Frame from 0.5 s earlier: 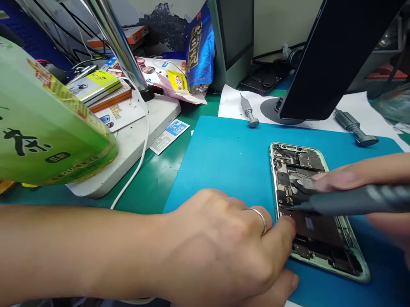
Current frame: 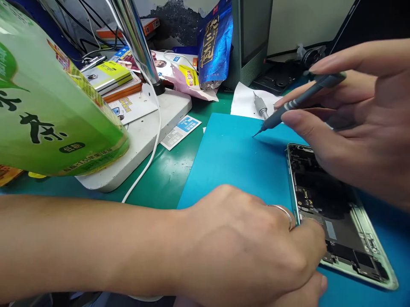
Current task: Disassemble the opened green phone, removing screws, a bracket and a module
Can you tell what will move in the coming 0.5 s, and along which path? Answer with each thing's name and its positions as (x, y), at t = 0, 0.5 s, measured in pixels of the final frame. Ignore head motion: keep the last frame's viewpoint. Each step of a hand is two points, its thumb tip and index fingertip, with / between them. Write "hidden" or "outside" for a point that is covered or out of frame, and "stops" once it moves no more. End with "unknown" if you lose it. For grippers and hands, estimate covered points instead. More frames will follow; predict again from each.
gray precision screwdriver: (300, 101) outside
left hand: (324, 273)/(294, 245) (306, 231)/(319, 208)

